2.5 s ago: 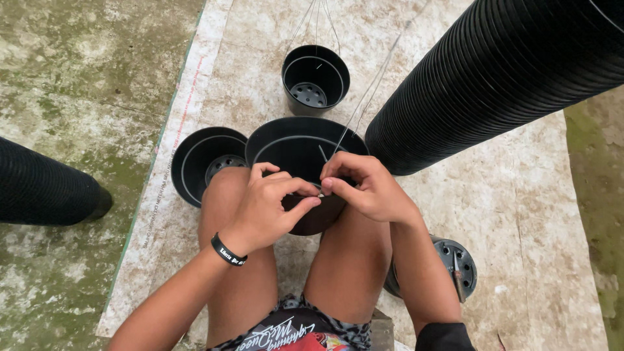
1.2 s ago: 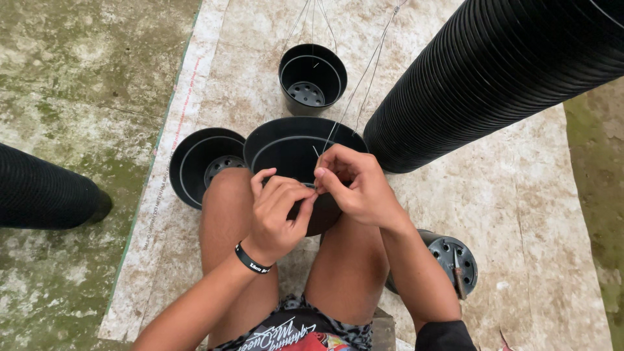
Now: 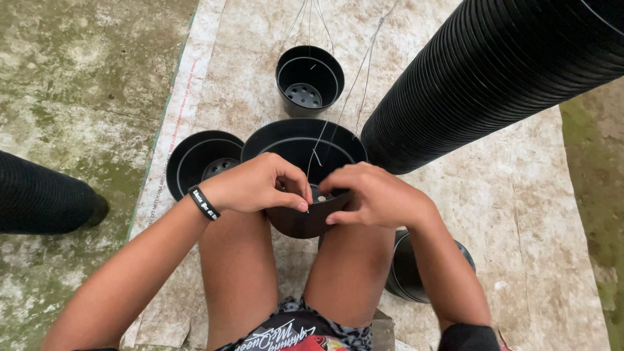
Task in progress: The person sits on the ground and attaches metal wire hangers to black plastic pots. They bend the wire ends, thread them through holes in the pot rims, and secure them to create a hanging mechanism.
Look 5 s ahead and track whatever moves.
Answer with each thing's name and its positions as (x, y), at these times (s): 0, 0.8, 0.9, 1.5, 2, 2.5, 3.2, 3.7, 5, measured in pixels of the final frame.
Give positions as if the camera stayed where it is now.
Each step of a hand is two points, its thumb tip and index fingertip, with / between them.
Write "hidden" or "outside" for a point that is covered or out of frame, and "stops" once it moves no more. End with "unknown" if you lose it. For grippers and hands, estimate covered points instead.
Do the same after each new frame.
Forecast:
black plastic pot with wire hanger: (304, 171) (340, 112) (341, 113) (334, 115) (328, 113) (297, 149) (308, 190) (302, 190) (303, 190)
left hand: (305, 209)/(306, 204) (302, 140)/(297, 138) (299, 137)/(293, 132) (283, 134)/(280, 127) (280, 129)/(276, 136) (258, 106)/(261, 103) (253, 45)/(278, 50) (297, 41)/(298, 49) (278, 15)/(294, 24)
right hand: (330, 217)/(327, 194) (314, 166)/(323, 167) (313, 162)/(319, 164) (302, 160)/(302, 159) (294, 155)/(294, 155) (355, 209)/(341, 170) (327, 245)/(327, 237) (308, 248)/(308, 233) (304, 253)/(306, 243)

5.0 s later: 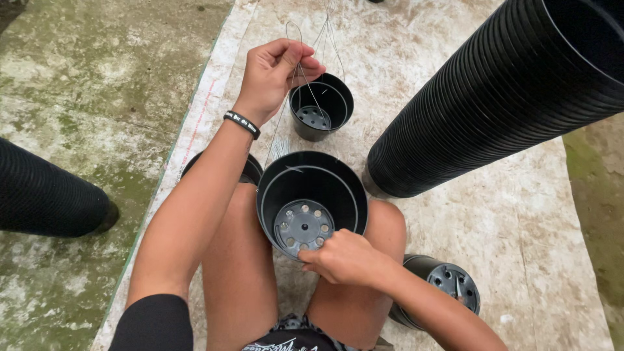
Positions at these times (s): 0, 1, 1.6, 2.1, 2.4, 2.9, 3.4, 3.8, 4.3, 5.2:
black plastic pot with wire hanger: (311, 206) (311, 201) (350, 87) (327, 102) stops
left hand: (298, 44)/(311, 52) (310, 48)/(323, 66) (284, 78)/(283, 77) (275, 126)/(271, 123) (272, 128)/(268, 125) (276, 131)/(271, 128) (281, 130)/(275, 126) (280, 123)/(272, 118) (283, 119)/(275, 114) (287, 134)/(281, 126)
right hand: (307, 270)/(309, 260) (305, 268)/(305, 258) (335, 132)/(329, 127) (319, 140)/(316, 134) (316, 142)/(314, 136) (304, 136)/(311, 138) (301, 136)/(308, 122) (289, 219)/(297, 208) (299, 218)/(303, 220) (360, 265)/(367, 275)

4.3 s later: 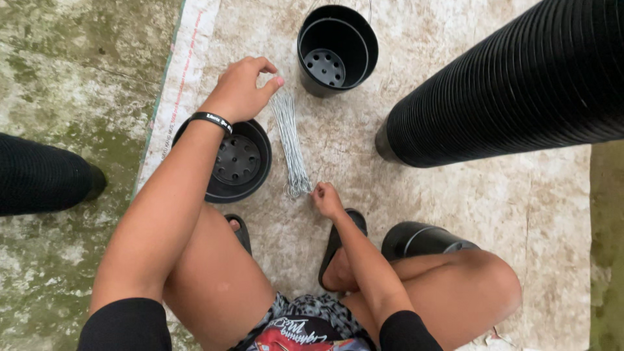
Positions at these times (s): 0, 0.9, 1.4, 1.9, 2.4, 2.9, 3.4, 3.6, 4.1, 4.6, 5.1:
three-strand wire hanger: hidden (346, 201) (378, 93) (306, 85) (271, 41) (287, 57) (301, 88) (310, 95) (321, 96) (298, 82) (338, 135)
left hand: (290, 76)/(279, 67) (294, 92)/(285, 81) (355, 147)/(349, 158) (319, 92)/(323, 94) (307, 65)/(306, 81) (299, 39)/(301, 53) (268, 14)/(273, 30) (261, 7)/(265, 22) outside/(252, 6) (296, 42)/(295, 51) (349, 139)/(342, 136)
right hand: (303, 182)/(307, 184) (365, 230)/(371, 240) (418, 154)/(409, 163) (328, 129)/(325, 114) (319, 119)/(319, 115) (327, 123)/(329, 123) (336, 148)/(345, 151) (352, 148)/(361, 161) (387, 152)/(392, 173) (392, 145)/(379, 130) (353, 134)/(356, 131)

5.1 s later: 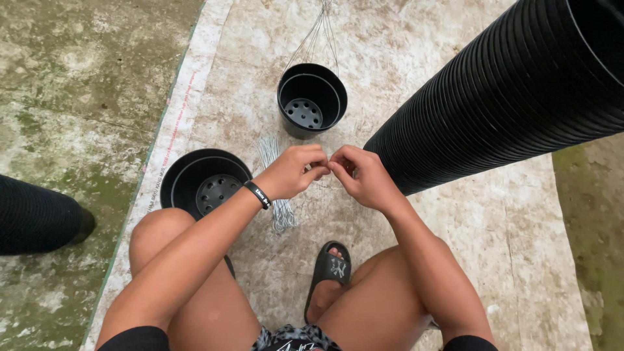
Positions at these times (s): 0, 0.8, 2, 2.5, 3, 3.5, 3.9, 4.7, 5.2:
three-strand wire hanger: (317, 168) (302, 164) (245, 172) (241, 169) (241, 176) (241, 173) (244, 178) (238, 194) (316, 163)
left hand: (327, 171)/(320, 169) (321, 161)/(318, 162) (319, 163)/(314, 163) (318, 162)/(315, 161) (316, 158)/(315, 157) (320, 134)/(323, 134) (322, 136)/(323, 135) (272, 161)/(270, 162) (293, 135)/(286, 110)
right hand: (330, 166)/(333, 164) (334, 154)/(337, 157) (324, 165)/(324, 163) (323, 166)/(325, 163) (322, 158)/(326, 159) (326, 134)/(331, 139) (326, 136)/(332, 141) (330, 170)/(337, 151) (312, 165)/(309, 162)

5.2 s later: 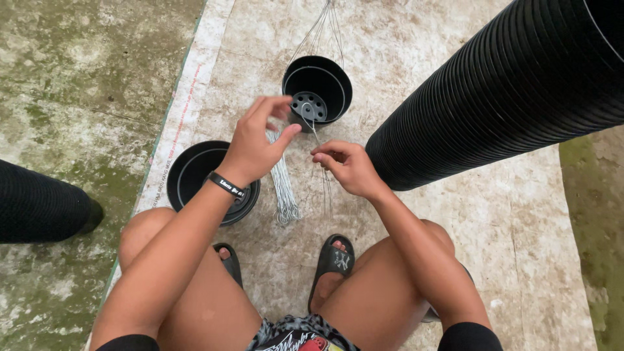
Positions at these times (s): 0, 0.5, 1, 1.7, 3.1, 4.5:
left hand: (298, 127)/(291, 102) (311, 147)/(308, 146) (304, 150)/(301, 150) (311, 149)/(308, 153) (323, 162)/(319, 162) (317, 153)/(317, 134)

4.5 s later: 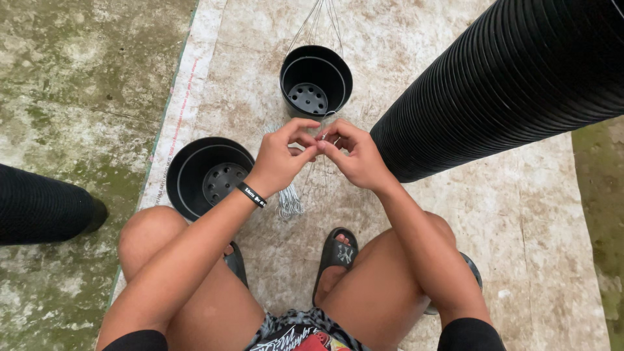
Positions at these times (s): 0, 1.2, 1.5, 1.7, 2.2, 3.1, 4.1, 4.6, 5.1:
three-strand wire hanger: (321, 148) (389, 135) (391, 137) (392, 140) (395, 136) (273, 117) (242, 98) (244, 101) (324, 147)
left hand: (316, 147)/(316, 127) (273, 141)/(271, 166) (276, 154)/(271, 164) (279, 156)/(269, 155) (278, 160)/(273, 159) (265, 101)/(266, 101) (233, 82)/(239, 87) (233, 83)/(235, 86) (324, 153)/(327, 152)
right hand: (320, 145)/(320, 140) (439, 114)/(437, 123) (434, 117)/(433, 124) (431, 120)/(428, 127) (428, 118)/(427, 123) (319, 171)/(310, 171) (331, 200)/(332, 205) (337, 174)/(344, 170) (326, 145)/(327, 146)

